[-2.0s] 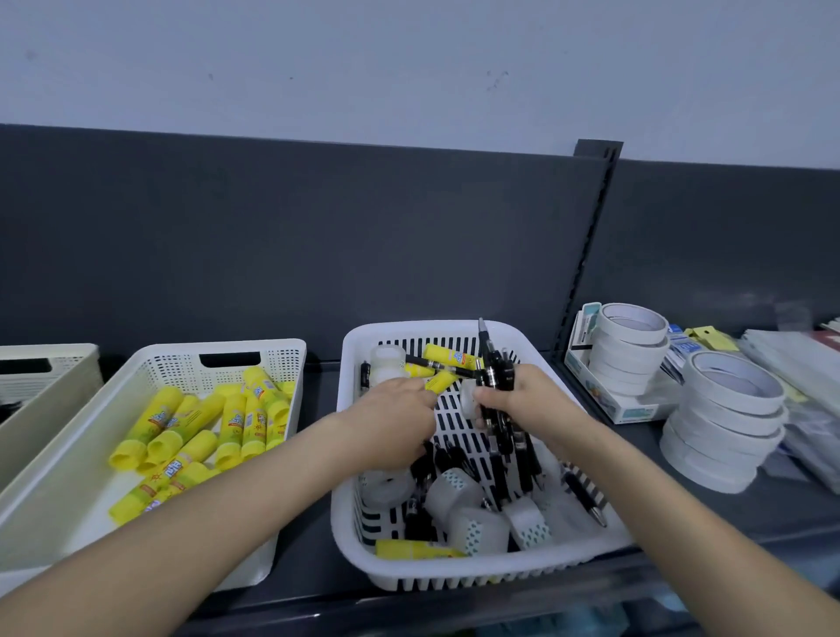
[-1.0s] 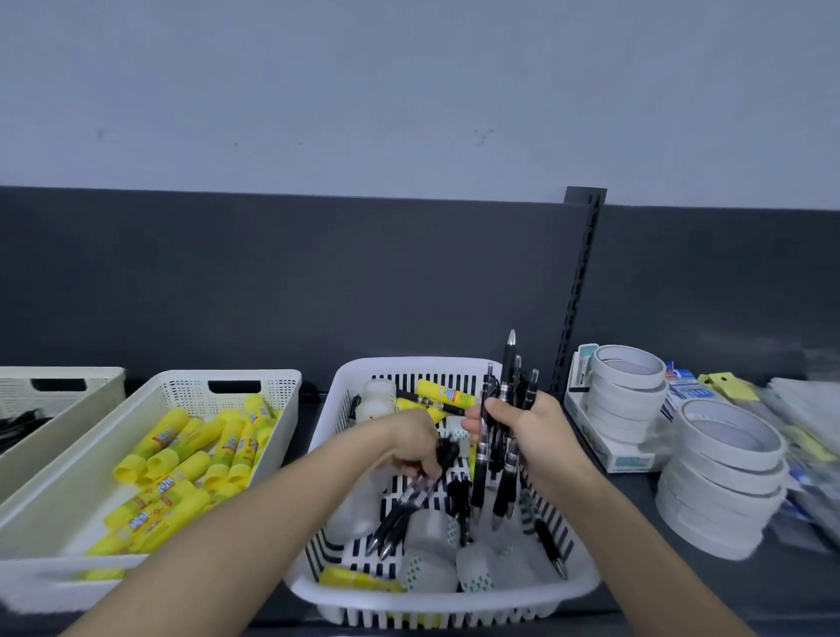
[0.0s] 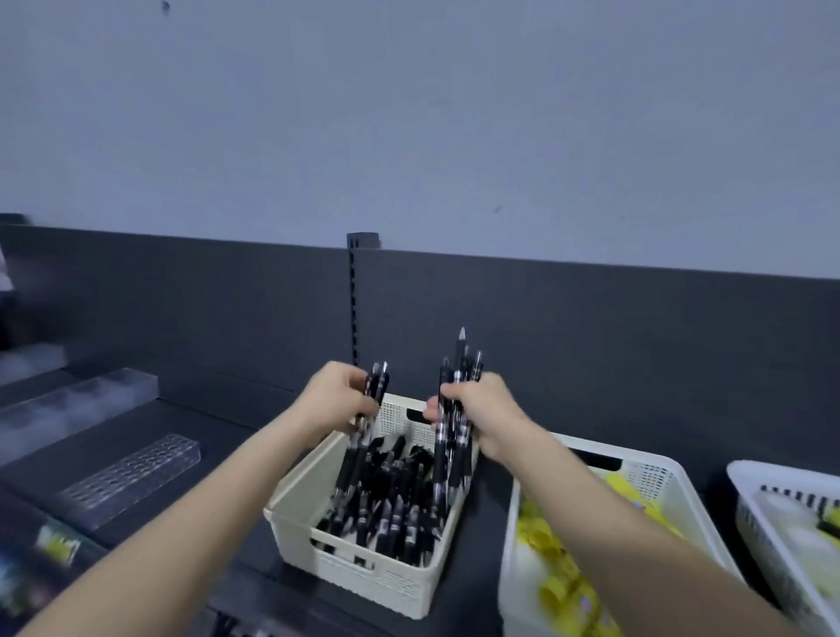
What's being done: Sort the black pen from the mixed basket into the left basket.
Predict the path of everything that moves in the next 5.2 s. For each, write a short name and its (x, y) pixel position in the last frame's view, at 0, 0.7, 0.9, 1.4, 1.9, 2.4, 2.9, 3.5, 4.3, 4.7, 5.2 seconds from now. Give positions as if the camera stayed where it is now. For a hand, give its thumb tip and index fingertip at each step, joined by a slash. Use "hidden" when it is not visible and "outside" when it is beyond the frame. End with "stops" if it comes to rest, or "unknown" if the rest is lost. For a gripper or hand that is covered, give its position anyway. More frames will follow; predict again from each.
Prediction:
yellow glue stick: outside outside outside outside outside outside outside outside (783, 481) (609, 473) hidden
pair of yellow glue sticks: outside outside outside outside outside outside outside outside outside (675, 490) hidden
left hand: (367, 414)/(379, 407) (463, 419)/(466, 410) (551, 446)/(554, 436) outside outside outside outside (798, 500)/(813, 496) (767, 497)/(758, 483) (592, 487)/(580, 495) (696, 500)/(683, 480)
right hand: (444, 395)/(441, 393) (518, 443)/(513, 446) (630, 459)/(631, 438) outside outside outside outside outside outside (715, 521)/(750, 525) outside

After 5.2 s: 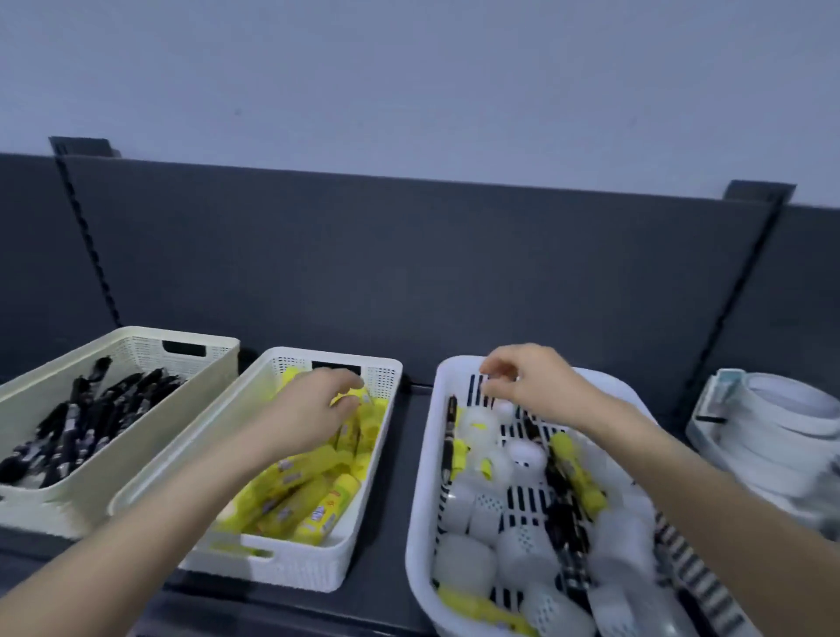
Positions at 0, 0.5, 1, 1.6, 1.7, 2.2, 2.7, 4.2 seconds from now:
pair of yellow glue sticks: (462, 456) (462, 456) (472, 466) (479, 396) (453, 372) (228, 397) hidden hidden
yellow glue stick: (577, 473) (577, 473) (565, 422) (565, 401) (560, 398) (380, 408) (342, 412) hidden
yellow glue stick: (486, 612) (486, 612) hidden hidden hidden hidden hidden (503, 614)
left hand: (355, 387)/(364, 373) (469, 418)/(469, 414) (509, 440)/(473, 432) (503, 401)/(488, 399) (475, 375)/(463, 374) (253, 406)/(236, 407) (299, 414)/(279, 402) (506, 609)/(518, 603)
right hand: (480, 382)/(477, 372) (583, 454)/(607, 464) (569, 431)/(592, 444) (566, 414)/(569, 415) (560, 410)/(567, 415) (367, 409)/(404, 415) (349, 404)/(357, 390) (620, 550)/(611, 512)

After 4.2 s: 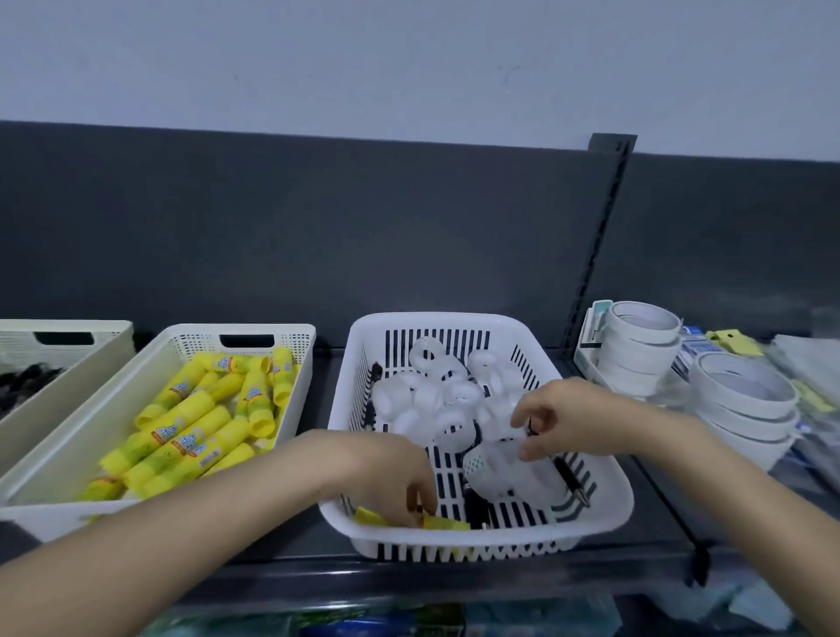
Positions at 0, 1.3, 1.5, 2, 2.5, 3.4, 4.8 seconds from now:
yellow glue stick: (413, 521) (390, 405) (387, 405) (438, 481) (393, 413) (295, 360) (175, 358)
few black pens: (571, 479) (519, 423) (511, 400) (465, 419) (458, 404) (372, 376) hidden
left hand: (418, 519)/(432, 514) (397, 415)/(387, 406) (394, 419)/(386, 408) (440, 492)/(443, 476) (401, 412)/(380, 409) (299, 356)/(286, 365) (66, 353)/(87, 340)
right hand: (509, 453)/(505, 426) (483, 428)/(514, 423) (493, 427)/(522, 412) (474, 432)/(466, 423) (476, 416)/(483, 427) (363, 367)/(363, 367) (177, 355)/(196, 335)

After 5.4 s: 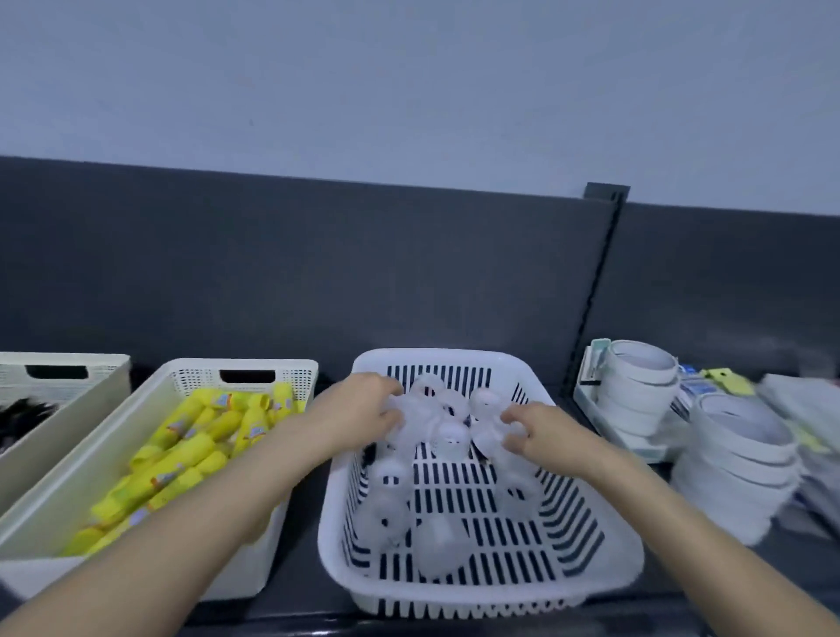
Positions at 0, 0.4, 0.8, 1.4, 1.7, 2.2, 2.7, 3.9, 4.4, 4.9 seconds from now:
black pen: (366, 450) (366, 450) (366, 450) (370, 456) (401, 393) (219, 375) outside hidden hidden hidden
black pen: hidden hidden hidden (500, 444) (501, 408) (370, 410) outside hidden hidden hidden
pile of clear tape rolls: (444, 453) (446, 450) (445, 497) (445, 497) (445, 497) (445, 497) (445, 497) (445, 497) (445, 497) (456, 454)
left hand: (397, 407)/(400, 388) (419, 441)/(436, 402) (388, 391)/(399, 400) (389, 420)/(397, 414) (371, 388)/(385, 394) (219, 380)/(225, 374) outside (117, 417)/(150, 399) (386, 457)/(400, 425) (416, 480)/(429, 410)
right hand: (500, 432)/(495, 409) (478, 458)/(468, 421) (493, 434)/(501, 437) (490, 428)/(496, 422) (498, 416)/(503, 417) (362, 413)/(373, 417) outside (248, 434)/(246, 441) (476, 519)/(503, 453) (483, 468)/(493, 434)

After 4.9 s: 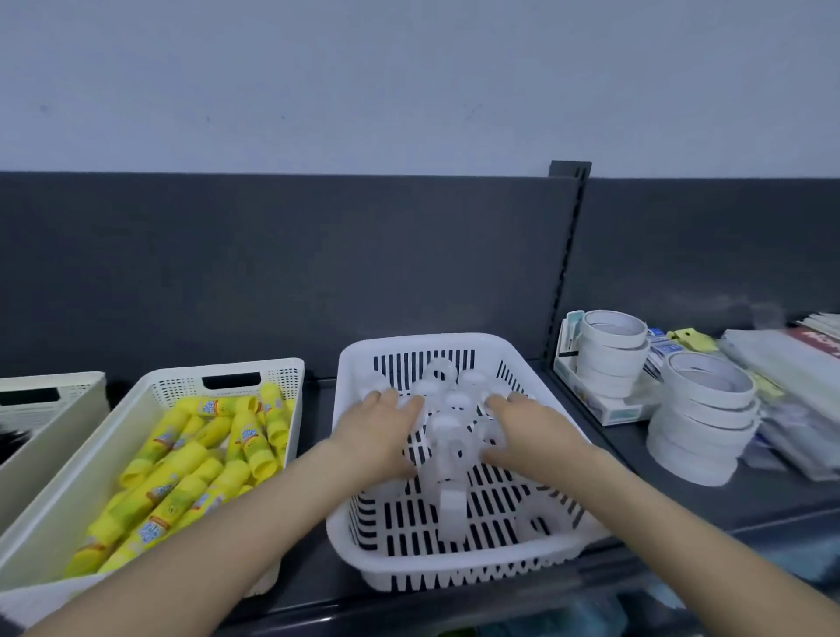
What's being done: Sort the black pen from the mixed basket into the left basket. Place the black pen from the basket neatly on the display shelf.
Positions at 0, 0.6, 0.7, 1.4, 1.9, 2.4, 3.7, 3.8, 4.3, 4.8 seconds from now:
cream plastic basket: (39, 427) (39, 427) (39, 427) (39, 427) (39, 427) (39, 427) outside outside outside outside
pile of clear tape rolls: (449, 433) (451, 432) (452, 428) (456, 475) (409, 446) (409, 446) hidden hidden hidden hidden
left hand: (414, 462)/(420, 393) (457, 517)/(463, 524) (460, 476)/(444, 477) (418, 445)/(449, 444) (274, 409)/(297, 388) outside outside outside outside outside
right hand: (477, 442)/(483, 410) (480, 429)/(480, 426) (475, 454)/(482, 453) (486, 437)/(469, 441) (387, 438)/(378, 401) (6, 482)/(68, 425) outside outside outside outside

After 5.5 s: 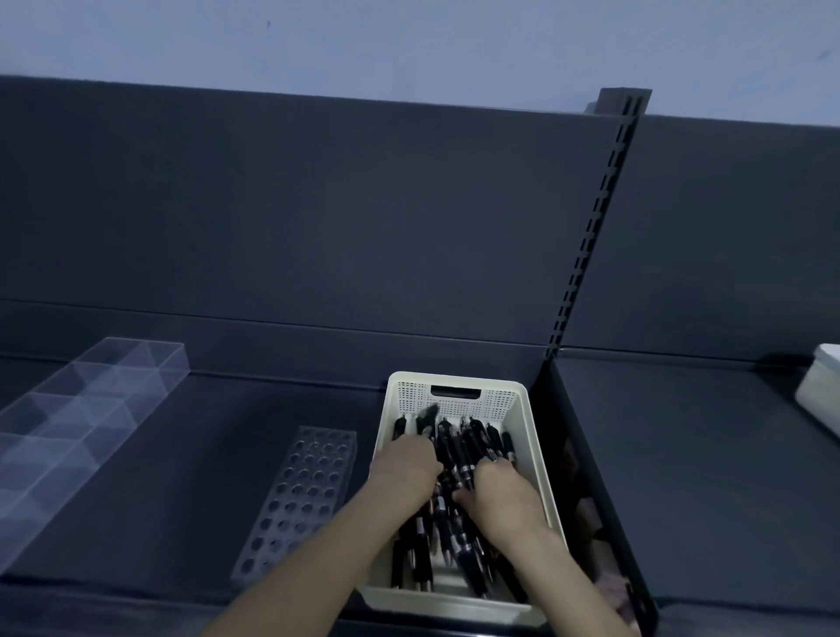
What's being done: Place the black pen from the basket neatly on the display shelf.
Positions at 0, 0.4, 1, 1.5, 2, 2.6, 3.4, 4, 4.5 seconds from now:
handful of black pens: (423, 460) (424, 468) (302, 395) (457, 386) (445, 468) (433, 503) (397, 450) (237, 414) (207, 442)
black pen: (475, 479) (475, 465) (419, 436) (492, 472) (502, 480) (495, 498) (459, 451) (349, 414) (330, 384)
left hand: (435, 458)/(419, 460) (412, 448)/(415, 439) (307, 370)/(307, 394) (447, 391)/(464, 377) (471, 457)/(450, 455) (471, 514)/(441, 509) (430, 424)/(433, 429) (264, 402)/(270, 402) (227, 432)/(237, 432)
right hand: (459, 481)/(478, 468) (457, 467)/(479, 479) (405, 438)/(410, 450) (470, 465)/(491, 487) (496, 481)/(504, 503) (492, 491)/(502, 517) (446, 454)/(462, 477) (348, 411)/(334, 406) (324, 382)/(326, 371)

